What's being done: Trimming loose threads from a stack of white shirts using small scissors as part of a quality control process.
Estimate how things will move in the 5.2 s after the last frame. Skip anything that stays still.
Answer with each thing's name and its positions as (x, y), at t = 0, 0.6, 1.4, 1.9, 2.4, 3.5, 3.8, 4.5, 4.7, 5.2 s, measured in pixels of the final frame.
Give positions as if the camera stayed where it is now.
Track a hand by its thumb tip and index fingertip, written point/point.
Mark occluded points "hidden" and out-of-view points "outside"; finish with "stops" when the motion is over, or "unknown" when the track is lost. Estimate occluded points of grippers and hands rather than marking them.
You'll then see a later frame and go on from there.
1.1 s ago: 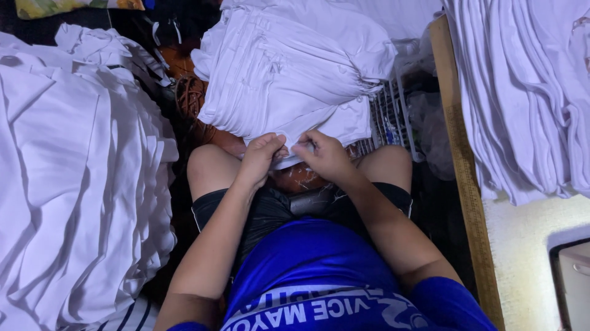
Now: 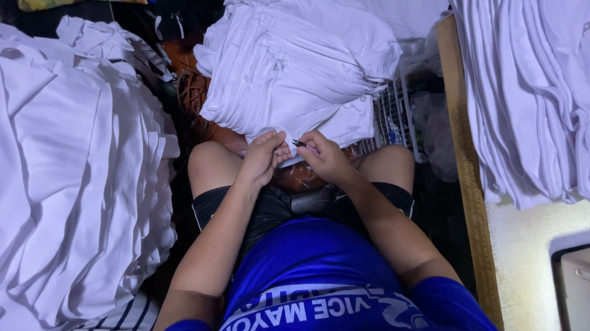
small thread snips with pink handle: (305, 146) (309, 147) (296, 156) (307, 147) (306, 144) (319, 154) (321, 156) (321, 158) (322, 158) (320, 174)
left hand: (284, 133)/(284, 140) (282, 131)/(282, 139) (280, 129)/(278, 137) (279, 128)/(276, 137) (283, 131)/(279, 138) (309, 161)/(298, 143) (306, 153)/(303, 145) (306, 151)/(302, 147) (300, 149)/(303, 149) (297, 147)/(302, 150)
right hand: (300, 149)/(302, 143) (301, 153)/(305, 141) (300, 158)/(296, 154) (302, 154)/(307, 140) (301, 150)/(305, 139) (308, 138)/(308, 142) (309, 143)/(311, 145) (309, 142)/(313, 146) (309, 142)/(314, 149) (312, 149)/(307, 174)

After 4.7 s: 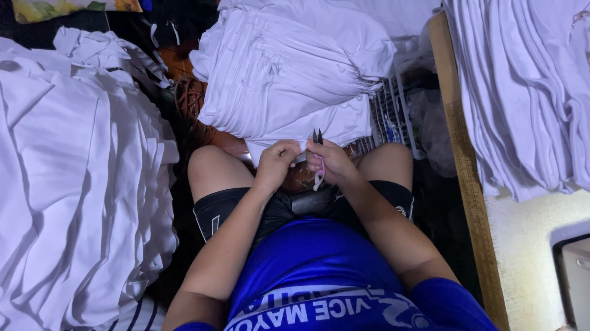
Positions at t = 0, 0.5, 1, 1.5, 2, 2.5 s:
small thread snips with pink handle: (319, 157) (317, 172) (316, 170) (323, 150) (332, 151) (347, 160)
left hand: (297, 149)/(300, 149) (294, 147)/(299, 149) (297, 149)/(302, 149) (299, 179)/(291, 196) (305, 154)/(302, 156) (285, 98)/(285, 106)
right hand: (306, 141)/(310, 148) (308, 148)/(305, 173) (311, 151)/(307, 160) (310, 140)/(312, 140) (318, 135)/(318, 145) (334, 151)/(333, 161)

